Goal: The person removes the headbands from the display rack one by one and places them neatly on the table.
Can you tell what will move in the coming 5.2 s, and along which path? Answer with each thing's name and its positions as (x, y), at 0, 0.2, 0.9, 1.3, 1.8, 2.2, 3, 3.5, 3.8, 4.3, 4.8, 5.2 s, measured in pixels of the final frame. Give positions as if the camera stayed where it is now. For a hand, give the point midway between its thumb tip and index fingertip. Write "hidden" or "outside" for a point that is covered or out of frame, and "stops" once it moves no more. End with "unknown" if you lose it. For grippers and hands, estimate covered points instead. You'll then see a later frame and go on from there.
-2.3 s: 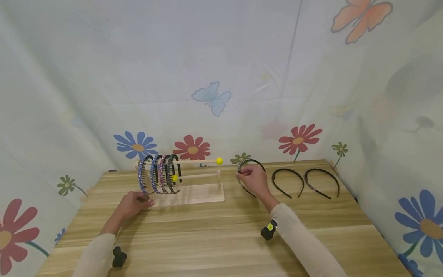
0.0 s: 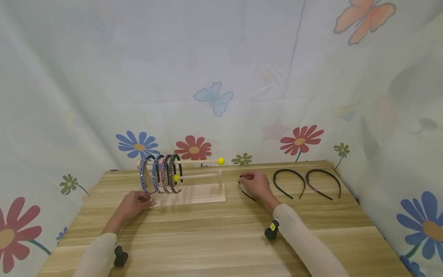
dark rhinestone toothed headband: (174, 172) (174, 172) (174, 172) (174, 172) (174, 172) (174, 172) (174, 171) (177, 170) (179, 168) (188, 164) (194, 160) (201, 155)
right hand: (236, 176) (235, 176) (221, 175) (207, 175) (184, 176) (175, 177) (167, 180) (171, 177) (176, 175) (186, 169) (191, 164) (199, 159)

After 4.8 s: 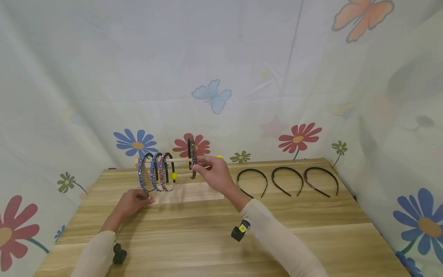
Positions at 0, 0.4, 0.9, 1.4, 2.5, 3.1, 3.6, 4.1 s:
dark rhinestone toothed headband: (192, 158) (200, 153) (211, 149) (224, 147) (269, 150) (294, 164) (314, 179) (332, 196)
right hand: (190, 162) (197, 157) (208, 153) (221, 151) (259, 152) (280, 160) (296, 172) (310, 185)

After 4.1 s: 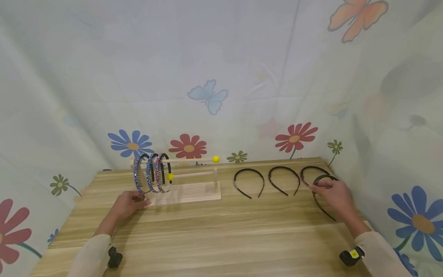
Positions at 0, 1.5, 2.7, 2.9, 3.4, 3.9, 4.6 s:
dark rhinestone toothed headband: (328, 195) (342, 214) stops
right hand: (306, 184) (319, 200) (300, 181) (288, 176) (255, 172) (222, 172) (183, 174)

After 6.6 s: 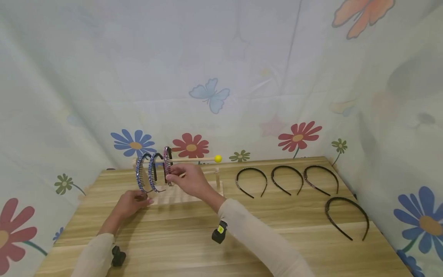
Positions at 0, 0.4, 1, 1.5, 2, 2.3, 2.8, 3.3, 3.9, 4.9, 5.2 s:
pink rhinestone headband: (168, 165) (175, 161) (180, 157) (191, 151) (202, 148) (209, 146) (228, 145) (248, 150) (268, 161) (294, 189) (300, 197)
right hand: (164, 173) (171, 170) (176, 166) (186, 160) (198, 156) (205, 155) (222, 153) (240, 155) (254, 162) (274, 185) (279, 191)

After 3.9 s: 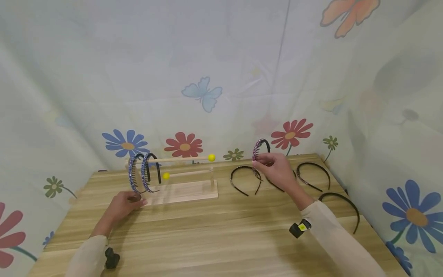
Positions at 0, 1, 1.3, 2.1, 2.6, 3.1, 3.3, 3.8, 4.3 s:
pink rhinestone headband: (261, 158) (287, 186) (293, 193) (301, 208) (301, 211) stops
right hand: (248, 160) (268, 183) (273, 189) (277, 201) (277, 203) (276, 202) (277, 200) (272, 185) (249, 173)

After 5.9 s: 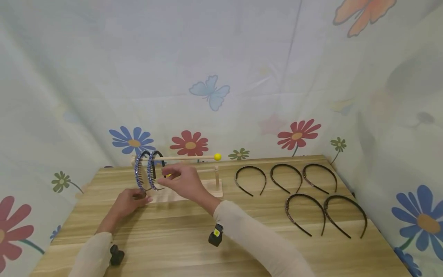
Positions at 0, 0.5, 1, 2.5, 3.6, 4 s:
blue rhinestone headband: (156, 169) (155, 169) (155, 168) (173, 157) (194, 147) (206, 143)
right hand: (157, 175) (149, 178) (148, 178) (170, 166) (189, 154) (202, 149)

